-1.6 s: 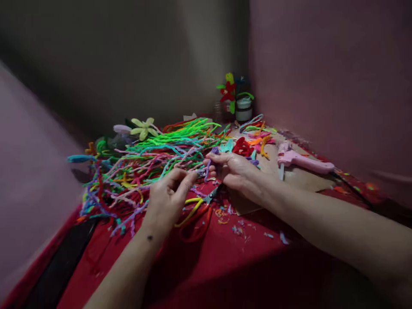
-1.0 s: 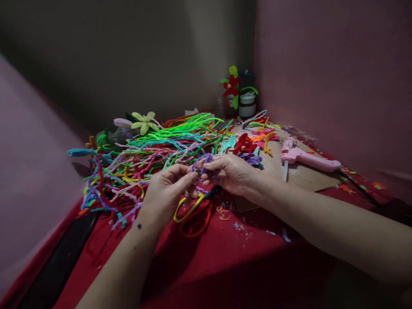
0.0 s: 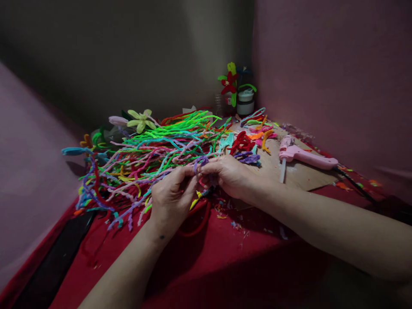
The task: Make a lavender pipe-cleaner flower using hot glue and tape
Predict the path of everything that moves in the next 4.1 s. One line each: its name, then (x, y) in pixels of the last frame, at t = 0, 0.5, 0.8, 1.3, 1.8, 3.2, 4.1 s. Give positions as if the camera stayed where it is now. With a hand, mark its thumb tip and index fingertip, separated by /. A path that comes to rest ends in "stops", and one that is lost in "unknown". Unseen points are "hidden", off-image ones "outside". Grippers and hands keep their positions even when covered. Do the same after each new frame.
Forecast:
left hand: (199, 178)/(198, 176) (196, 176)/(193, 179) (197, 179)/(195, 184) (198, 177)/(196, 183) (205, 180)/(201, 182) (198, 187)/(198, 189) (204, 176)/(199, 179)
right hand: (202, 176)/(202, 174) (201, 173)/(195, 171) (202, 173)/(201, 176) (198, 175)/(198, 177) (197, 177)/(198, 180) (197, 168)/(199, 170) (200, 179)/(200, 178)

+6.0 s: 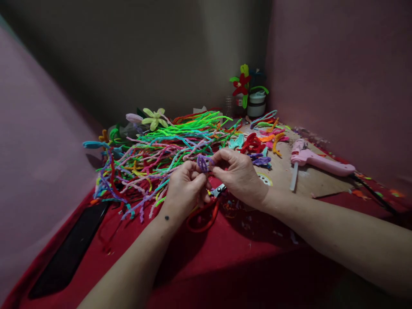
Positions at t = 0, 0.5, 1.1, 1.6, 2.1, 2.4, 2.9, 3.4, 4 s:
lavender pipe-cleaner petal: (203, 163) (205, 167) (211, 168) (211, 174) (208, 181) (213, 186) (213, 180) (206, 175) (203, 173)
left hand: (211, 177)/(205, 173) (209, 179)/(208, 172) (214, 179)/(213, 181) (213, 190)/(211, 191) (208, 175)/(205, 170) (213, 179)/(211, 171) (207, 175)/(206, 174) (206, 168)/(201, 174) (206, 170)/(204, 174)
right hand: (214, 167)/(212, 170) (211, 170)/(210, 172) (207, 163)/(211, 169) (206, 165)/(212, 171) (202, 171)/(210, 182) (204, 175)/(212, 185) (201, 169)/(208, 185) (202, 178)/(202, 190) (208, 174)/(207, 179)

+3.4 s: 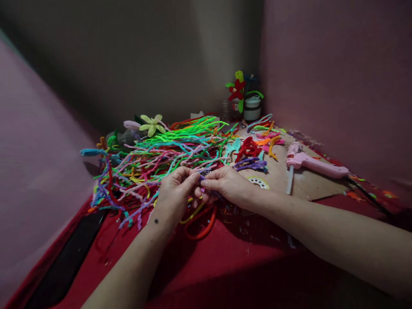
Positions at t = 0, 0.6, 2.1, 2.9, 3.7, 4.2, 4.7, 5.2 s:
lavender pipe-cleaner petal: (203, 181) (200, 179) (203, 187) (212, 166) (208, 177) (209, 181) stops
left hand: (203, 174)/(198, 180) (202, 176)/(201, 180) (206, 181)/(203, 186) (216, 179)/(212, 190) (208, 173)/(207, 175) (210, 173)/(202, 182) (211, 173)/(207, 180) (210, 178)/(210, 182)
right hand: (199, 184)/(199, 196) (205, 180)/(204, 185) (203, 189)/(209, 195) (211, 168)/(218, 174) (207, 182)/(214, 188) (210, 185)/(216, 191) (210, 186)/(216, 193) (209, 188)/(219, 195)

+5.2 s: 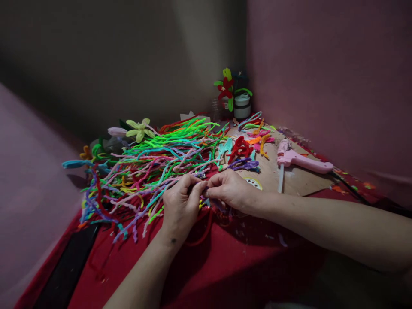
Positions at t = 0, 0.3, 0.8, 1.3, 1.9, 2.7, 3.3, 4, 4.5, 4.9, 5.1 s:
lavender pipe-cleaner petal: (206, 187) (205, 182) (208, 177) (208, 188) (210, 171) (209, 177) (214, 172) (213, 174) (217, 174) (215, 175) (212, 173)
left hand: (204, 184)/(204, 188) (185, 168)/(186, 177) (204, 188)/(204, 198) (207, 183)/(206, 187) (208, 185)/(206, 190) (212, 188)/(208, 185) (207, 187)/(211, 184) (209, 189)/(207, 192) (210, 188)/(211, 187) (211, 189)/(208, 198) (211, 188)/(208, 199)
right hand: (204, 195)/(213, 201) (203, 190)/(213, 197) (208, 184)/(217, 191) (206, 196)/(213, 200) (206, 179)/(218, 182) (208, 185)/(217, 188) (211, 183)/(221, 184) (211, 183)/(220, 185) (212, 183)/(221, 185) (209, 186)/(211, 189) (206, 182)/(209, 189)

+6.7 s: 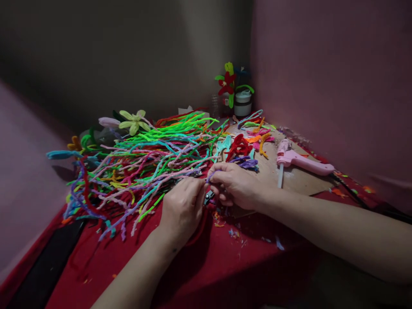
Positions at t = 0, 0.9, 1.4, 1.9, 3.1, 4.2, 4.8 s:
left hand: (206, 187)/(208, 193) (201, 182)/(200, 189) (204, 181)/(201, 189) (202, 178)/(200, 184) (202, 180)/(201, 184) (209, 189)/(207, 189) (205, 185)/(202, 190)
right hand: (211, 184)/(210, 180) (206, 174)/(212, 186) (205, 175)/(211, 183) (206, 182)/(205, 180) (200, 182)/(204, 180) (205, 170)/(208, 181) (204, 174)/(202, 181)

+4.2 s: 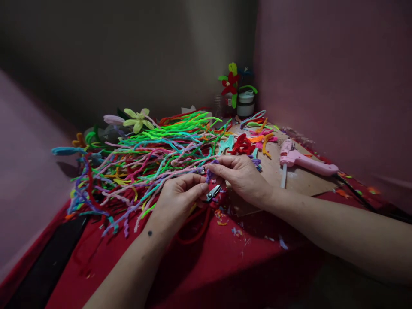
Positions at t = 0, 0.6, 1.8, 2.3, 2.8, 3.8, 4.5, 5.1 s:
lavender pipe-cleaner petal: (210, 174) (213, 170) hidden hidden hidden (231, 154) (229, 152) (243, 149)
left hand: (213, 186)/(211, 187) (208, 183)/(205, 187) (218, 150)/(217, 151) (152, 173)/(149, 173) (170, 172)/(169, 173) (226, 168)/(224, 166) (218, 163)/(218, 173) (224, 167)/(223, 177)
right hand: (209, 167)/(212, 178) (208, 172)/(206, 179) (199, 231)/(205, 231) (208, 193)/(209, 201) (249, 153)/(246, 156) (246, 147)/(238, 150) (236, 144)/(235, 140) (225, 156)/(232, 165)

